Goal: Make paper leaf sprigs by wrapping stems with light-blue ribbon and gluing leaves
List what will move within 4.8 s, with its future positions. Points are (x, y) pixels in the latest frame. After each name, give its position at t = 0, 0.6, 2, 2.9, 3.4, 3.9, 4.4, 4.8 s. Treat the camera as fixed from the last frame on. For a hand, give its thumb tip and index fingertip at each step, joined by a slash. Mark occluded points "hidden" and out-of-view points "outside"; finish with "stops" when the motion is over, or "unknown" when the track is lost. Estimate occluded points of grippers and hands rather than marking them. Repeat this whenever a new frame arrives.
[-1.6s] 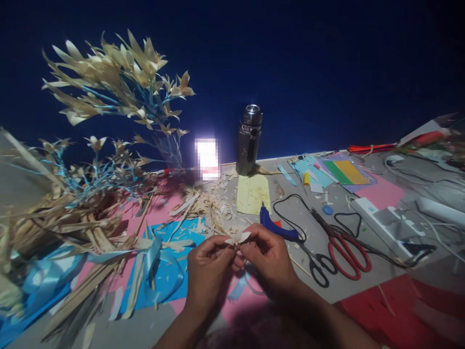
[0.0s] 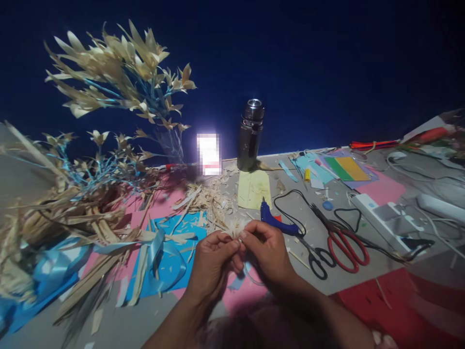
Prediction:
small cream corn-husk flower: (236, 233) (232, 236) (234, 250) (226, 240) (225, 234) (230, 240) stops
left hand: (241, 242)/(231, 246) (242, 241)/(236, 247) (248, 256)/(235, 269) (240, 243)/(232, 254) (238, 239)/(227, 246) (233, 247)/(235, 251) (236, 249)/(238, 246) (235, 246)/(235, 253)
right hand: (239, 233)/(245, 244) (238, 235)/(243, 246) (235, 250)/(240, 252) (251, 230)/(257, 246) (238, 240)/(235, 233) (236, 250)/(233, 241) (238, 248)/(238, 242) (236, 249)/(238, 243)

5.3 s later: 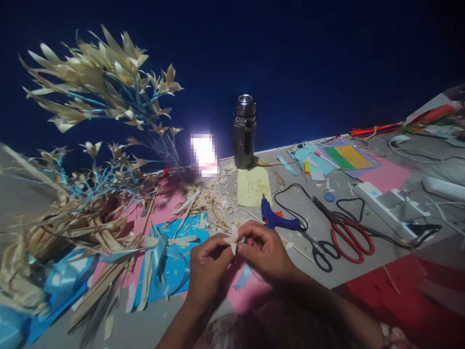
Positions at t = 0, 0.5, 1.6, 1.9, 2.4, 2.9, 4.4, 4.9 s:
small cream corn-husk flower: (233, 238) (234, 239) (224, 235) (229, 239) (228, 237) (229, 245) (224, 227) (227, 227)
left hand: (232, 247)/(234, 251) (238, 251)/(238, 246) (229, 237)/(225, 243) (232, 240)/(230, 243) (236, 242)/(230, 245) (236, 249)/(230, 250) (225, 222)/(221, 234) (226, 223)/(221, 236)
right hand: (238, 247)/(236, 244) (241, 245)/(239, 243) (239, 245)/(229, 242) (241, 242)/(237, 244) (237, 246)/(238, 248) (231, 249)/(239, 252) (236, 248)/(243, 246) (241, 240)/(249, 245)

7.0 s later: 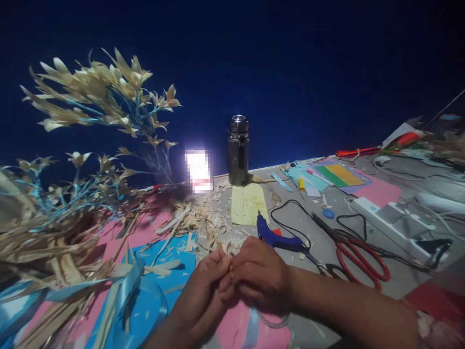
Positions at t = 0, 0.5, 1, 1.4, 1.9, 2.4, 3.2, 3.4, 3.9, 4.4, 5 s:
small cream corn-husk flower: (230, 252) (232, 253) (229, 249) (226, 251) (236, 254) (239, 256) (240, 254) (239, 254) (196, 231) (177, 222) (154, 217)
left hand: (234, 257)/(228, 268) (229, 249)/(222, 261) (231, 249)/(223, 265) (226, 249)/(216, 261) (234, 259)/(233, 269) (236, 259)/(236, 267) (237, 262)/(236, 266) (239, 262)/(231, 268) (203, 235)/(196, 244) (181, 229)/(177, 233) (166, 226)/(158, 237)
right hand: (238, 279)/(230, 286) (243, 254)/(236, 261) (241, 242)/(240, 247) (248, 228)/(246, 242) (237, 242)/(240, 249) (236, 251)/(241, 253) (237, 251)/(242, 253) (238, 243)/(241, 246) (252, 213)/(253, 219) (247, 230)/(246, 235) (224, 227)/(225, 232)

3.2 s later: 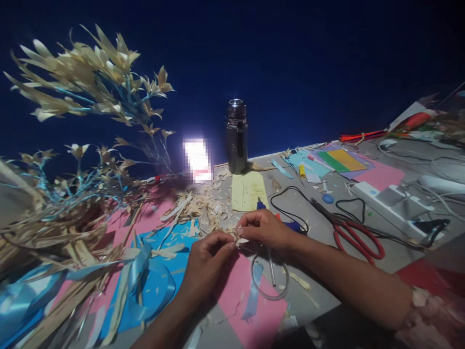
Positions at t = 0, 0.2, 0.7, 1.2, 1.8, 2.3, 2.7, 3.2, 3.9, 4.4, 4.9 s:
small cream corn-husk flower: (238, 238) (237, 238) (195, 217) (176, 209) (153, 205) (141, 206) (146, 207) (137, 208) (156, 207) (167, 207) (174, 210)
left hand: (236, 245)/(235, 248) (237, 244)/(230, 250) (202, 221)/(196, 229) (180, 216)/(177, 220) (166, 214)/(159, 224) (153, 213)/(146, 223) (157, 214)/(150, 224) (150, 214)/(143, 225) (165, 215)/(160, 224) (172, 214)/(169, 225) (180, 215)/(176, 227)
right hand: (235, 234)/(241, 236) (236, 227)/(239, 230) (249, 200)/(251, 205) (245, 216)/(245, 220) (224, 214)/(224, 218) (219, 229)/(222, 232) (199, 229)/(195, 230) (188, 215)/(193, 216) (244, 231)/(249, 243) (234, 308)/(239, 316) (231, 189)/(233, 192)

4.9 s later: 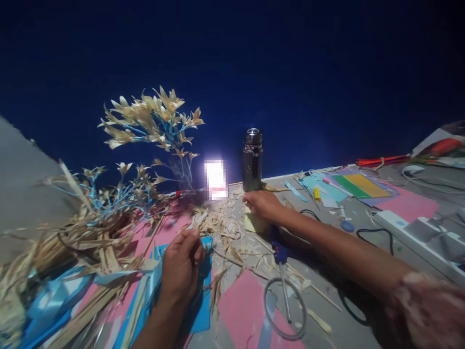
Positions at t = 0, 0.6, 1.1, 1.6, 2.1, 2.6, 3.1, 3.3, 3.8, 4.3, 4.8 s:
small cream corn-husk flower: (196, 225) (195, 227) (225, 239) (233, 244) (233, 246) (235, 247) (237, 251) stops
left hand: (201, 229)/(196, 242) (201, 228)/(197, 242) (225, 243)/(221, 246) (231, 242)/(225, 252) (230, 243)/(223, 251) (232, 244)/(225, 254) (233, 245)/(232, 257) (236, 246)/(235, 259) (237, 248)/(235, 257) (240, 251)/(237, 256) (238, 249)/(236, 260)
right hand: (247, 208)/(248, 211) (233, 201)/(235, 195) (240, 231)/(244, 237) (237, 243)/(242, 248) (234, 255)/(239, 252) (244, 248)/(237, 246) (247, 241)/(244, 246) stops

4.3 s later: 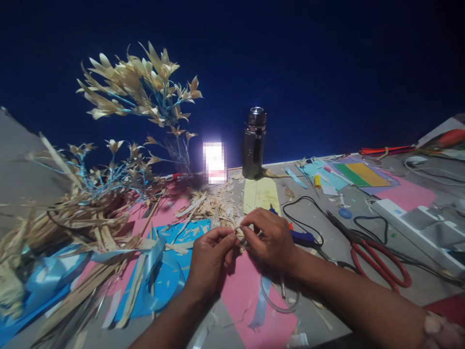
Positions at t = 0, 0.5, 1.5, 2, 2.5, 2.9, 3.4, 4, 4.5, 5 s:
left hand: (238, 233)/(235, 238) (237, 231)/(234, 241) (231, 228)/(222, 234) (234, 232)/(227, 237) (233, 231)/(227, 241) (234, 231)/(225, 240) (235, 232)/(225, 241) (234, 230)/(229, 241) (227, 227)/(223, 232) (230, 227)/(220, 236)
right hand: (247, 225)/(243, 232) (245, 227)/(243, 231) (242, 231)/(237, 236) (233, 245)/(242, 248) (234, 238)/(237, 235) (232, 243)/(237, 239) (233, 237)/(239, 241) (234, 238)/(238, 240) (239, 231)/(245, 238) (238, 230)/(244, 231)

